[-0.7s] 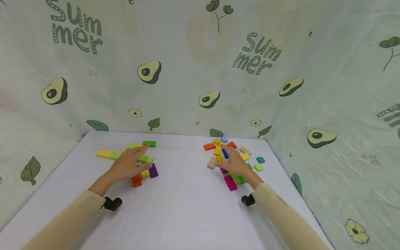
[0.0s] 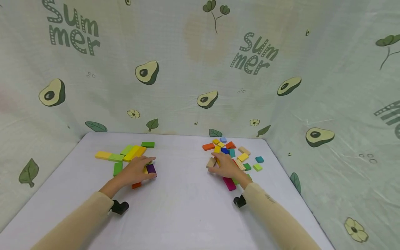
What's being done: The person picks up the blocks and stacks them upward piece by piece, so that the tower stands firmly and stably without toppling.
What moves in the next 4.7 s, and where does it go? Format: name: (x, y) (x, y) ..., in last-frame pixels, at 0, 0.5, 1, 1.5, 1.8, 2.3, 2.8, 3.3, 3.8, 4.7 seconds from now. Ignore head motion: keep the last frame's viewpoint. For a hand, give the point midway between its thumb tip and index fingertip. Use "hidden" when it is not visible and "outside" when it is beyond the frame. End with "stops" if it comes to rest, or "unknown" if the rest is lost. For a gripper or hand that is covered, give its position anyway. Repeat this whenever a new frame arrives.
purple block: (151, 169) (152, 171) (152, 172) (157, 175) (162, 176) (168, 178) (174, 180) stops
plain wooden block: (211, 162) (211, 164) (209, 166) (207, 169) (204, 173) (197, 177) (193, 180) (185, 180) stops
left hand: (155, 169) (155, 174) (154, 175) (159, 177) (163, 178) (171, 181) (177, 183) (179, 183) stops
right hand: (211, 163) (210, 165) (209, 168) (205, 172) (203, 175) (196, 180) (193, 183) (186, 182) (184, 183) (219, 183)

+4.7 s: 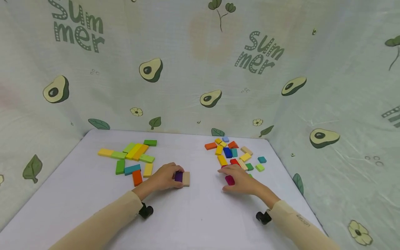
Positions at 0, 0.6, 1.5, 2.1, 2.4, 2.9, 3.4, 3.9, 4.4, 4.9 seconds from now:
magenta block: (230, 181) (232, 183) (226, 184) (213, 182) (204, 180) (193, 179) stops
right hand: (221, 183) (232, 185) (226, 186) (212, 184) (203, 183) (192, 182) (191, 182) (197, 180) (231, 180) (237, 182)

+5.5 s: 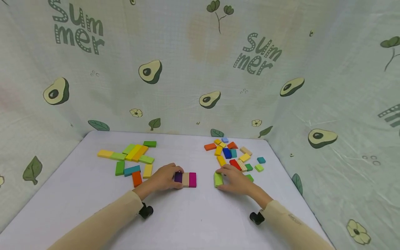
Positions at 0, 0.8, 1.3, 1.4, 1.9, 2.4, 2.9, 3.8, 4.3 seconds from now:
lime green block: (218, 179) (200, 179) stops
magenta block: (227, 168) (227, 168) (227, 168) (227, 168) (227, 169) (228, 169) (225, 171) (200, 168) (190, 169)
right hand: (217, 182) (199, 183) (195, 182) (195, 183) (211, 176) (230, 172) (229, 174) (202, 169) (192, 169)

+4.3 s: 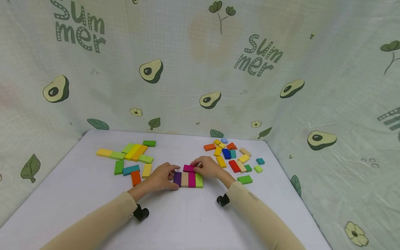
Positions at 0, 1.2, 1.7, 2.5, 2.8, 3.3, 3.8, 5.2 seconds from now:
yellow block: (221, 162) (221, 162) (221, 162) (221, 161) (220, 161) (220, 162) (214, 166) (195, 170)
right hand: (192, 169) (185, 171) (185, 171) (219, 163) (220, 164) (221, 165) (216, 168) (196, 173)

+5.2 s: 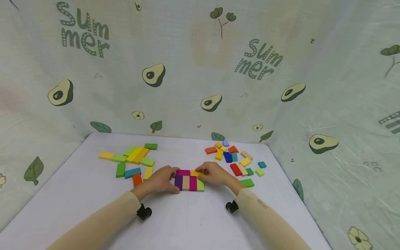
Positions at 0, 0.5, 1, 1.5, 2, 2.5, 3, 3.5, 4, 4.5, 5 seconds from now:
red block: (236, 169) (236, 169) (236, 169) (236, 169) (236, 169) (236, 169) (235, 169) (231, 173) (212, 183) (193, 193) (189, 195)
right hand: (197, 176) (194, 178) (194, 178) (195, 178) (194, 178) (212, 170) (235, 172) (233, 176) (214, 187) (195, 197) (192, 199)

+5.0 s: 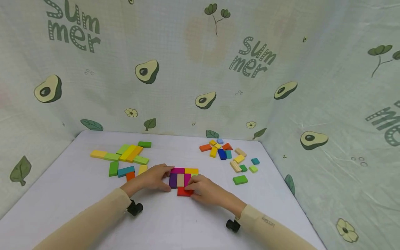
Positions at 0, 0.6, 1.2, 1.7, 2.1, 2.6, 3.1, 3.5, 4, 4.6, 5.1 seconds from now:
red block: (184, 192) (182, 192) stops
plain wooden block: (236, 167) (236, 167) (236, 167) (236, 167) (236, 167) (236, 167) (236, 167) (236, 167) (235, 166) (231, 168) (220, 179)
right hand: (187, 197) (185, 197) (184, 197) (180, 196) (180, 196) (180, 196) (200, 184) (231, 167) (235, 170) (233, 172) (222, 183)

